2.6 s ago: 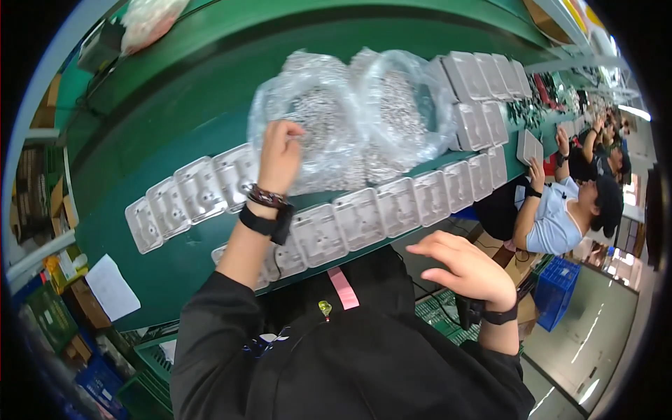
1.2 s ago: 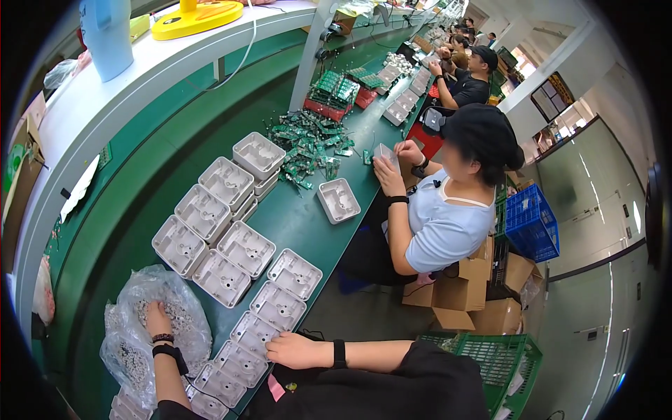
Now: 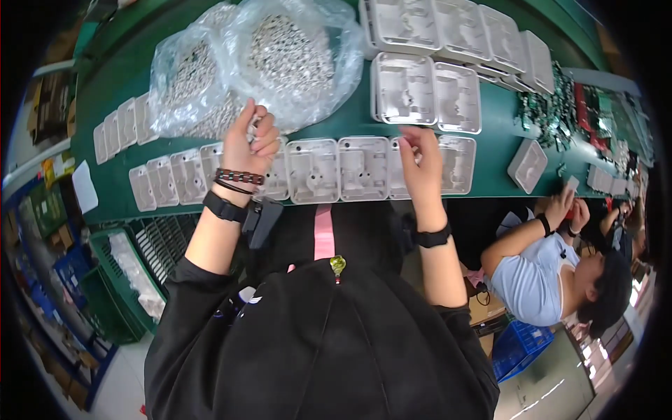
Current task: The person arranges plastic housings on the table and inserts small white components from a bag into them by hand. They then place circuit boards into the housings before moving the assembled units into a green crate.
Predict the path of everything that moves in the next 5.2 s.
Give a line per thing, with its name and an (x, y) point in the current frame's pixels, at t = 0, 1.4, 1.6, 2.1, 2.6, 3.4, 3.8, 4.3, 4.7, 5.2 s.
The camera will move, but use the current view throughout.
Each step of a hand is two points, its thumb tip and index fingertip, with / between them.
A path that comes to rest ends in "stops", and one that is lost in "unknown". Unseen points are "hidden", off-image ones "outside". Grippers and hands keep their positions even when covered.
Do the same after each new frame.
handful of small white components: (253, 127) (328, 233) (364, 239) hidden hidden hidden (419, 184) (407, 195) hidden hidden
small white component: hidden (343, 233) (380, 238) hidden hidden hidden hidden hidden hidden hidden
left hand: (253, 102)/(261, 112) (334, 225)/(336, 236) (375, 229)/(371, 246) (434, 189)/(428, 180) (431, 198)/(424, 190) (430, 195)/(424, 189) (428, 182)/(427, 172) (409, 160)/(419, 182) (404, 166)/(402, 184) (401, 185)/(398, 182)
right hand: (393, 144)/(396, 132) (334, 238)/(344, 228) (372, 247)/(380, 237) (465, 155)/(466, 152) (455, 161)/(454, 158) (456, 161)/(445, 155) (435, 188)/(433, 178) (410, 198)/(411, 188) (435, 200)/(436, 194) (446, 175)/(445, 171)

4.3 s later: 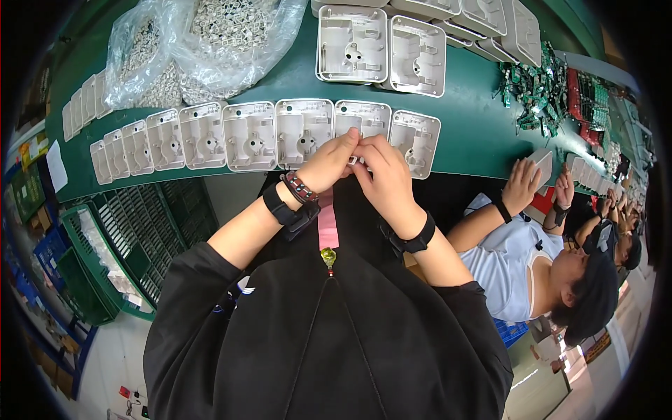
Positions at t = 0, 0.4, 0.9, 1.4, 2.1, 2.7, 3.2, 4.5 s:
white plastic housing: (416, 143) (416, 143) (421, 125) stops
handful of small white components: (351, 162) hidden hidden hidden hidden (314, 165) (303, 158) hidden
left hand: (350, 121)/(368, 148) (352, 130)/(352, 151) (348, 151)/(346, 149) (349, 152)/(344, 148) (342, 145)/(328, 138) (298, 135)/(335, 140) (300, 125)/(321, 153) (295, 140)/(277, 144)
right hand: (354, 165)/(355, 153) (388, 169)/(388, 163) (404, 144)/(403, 139) (364, 150)/(360, 142) (363, 112)/(352, 108) (317, 173)/(317, 162) (321, 152)/(324, 143) (308, 108)/(299, 107)

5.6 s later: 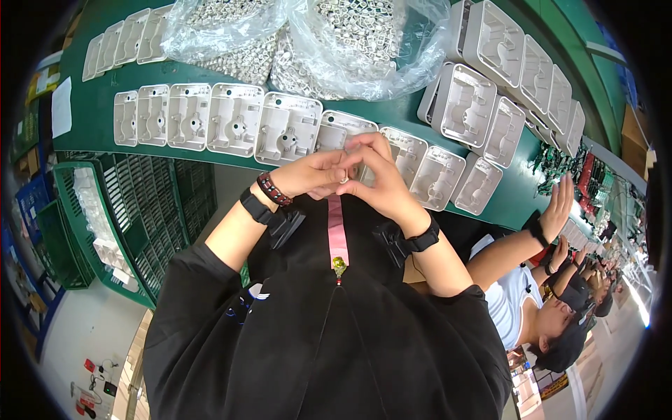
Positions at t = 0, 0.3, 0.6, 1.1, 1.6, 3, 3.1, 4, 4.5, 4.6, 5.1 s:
handful of small white components: (342, 176) hidden hidden hidden (292, 150) hidden hidden hidden (193, 136) hidden hidden
left hand: (346, 168)/(354, 171) (332, 165)/(333, 167) (320, 157)/(318, 153) (322, 154)/(314, 140) (281, 114)/(304, 134) (276, 120)/(267, 122) (272, 124)/(261, 122) (228, 95)/(271, 119) (194, 116)/(201, 137) (194, 122)/(197, 146) (227, 129)/(218, 115)
right hand: (339, 184)/(347, 166) (331, 175)/(338, 165) (338, 158)/(340, 149) (351, 125)/(345, 122) (306, 156)/(298, 144) (299, 111)/(297, 107) (297, 107)/(295, 104) (249, 146)/(243, 136) (198, 132)/(199, 126) (192, 133)/(190, 126) (249, 98)/(249, 93)

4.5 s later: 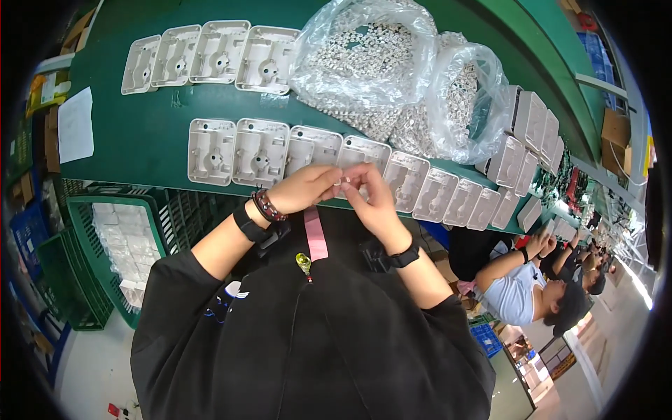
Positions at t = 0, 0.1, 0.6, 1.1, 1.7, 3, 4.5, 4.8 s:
left hand: (342, 168)/(342, 187) (336, 173)/(336, 195) (336, 175)/(331, 161) (338, 163)/(329, 149) (291, 131)/(319, 146) (292, 161)/(280, 160) (243, 150)/(252, 155) (243, 146)/(241, 138)
right hand: (346, 184)/(349, 178) (344, 185)/(347, 179) (362, 148)/(361, 143) (358, 151)/(353, 144) (295, 172)/(298, 165) (315, 138)/(309, 134) (248, 160)/(251, 151) (257, 138)/(257, 133)

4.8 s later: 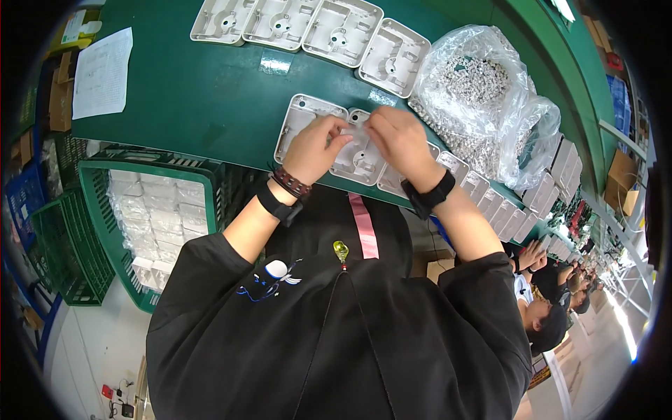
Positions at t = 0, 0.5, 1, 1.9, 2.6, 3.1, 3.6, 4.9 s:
left hand: (350, 136)/(346, 126) (344, 144)/(337, 129) (301, 94)/(327, 105) (304, 145)/(309, 151) (295, 126)/(286, 120) (291, 124)/(284, 117) (325, 138)/(327, 126) (338, 148)/(333, 135)
right hand: (369, 132)/(373, 128) (375, 126)/(366, 119) (335, 136)/(333, 123) (317, 160)/(319, 154) (315, 111)/(315, 109) (341, 107)/(324, 102) (384, 129)/(374, 123) (366, 121)/(359, 116)

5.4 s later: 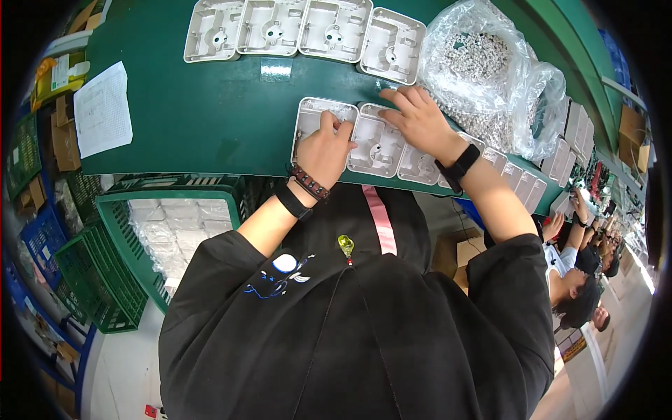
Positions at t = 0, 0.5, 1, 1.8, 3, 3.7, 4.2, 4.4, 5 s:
left hand: (353, 144)/(346, 132) (353, 144)/(345, 133) (355, 142)/(345, 132) (334, 105)/(354, 113) (369, 43)/(355, 31) (363, 54)/(351, 43) (422, 69)/(417, 56) (451, 88)/(449, 75) (443, 186)/(442, 181)
right hand: (393, 122)/(382, 113) (377, 114)/(368, 110) (377, 112)/(368, 108) (380, 132)/(374, 118) (398, 28)/(398, 24) (463, 42)/(458, 37) (463, 61)/(464, 55) (481, 67)/(480, 60) (513, 103)/(515, 96)

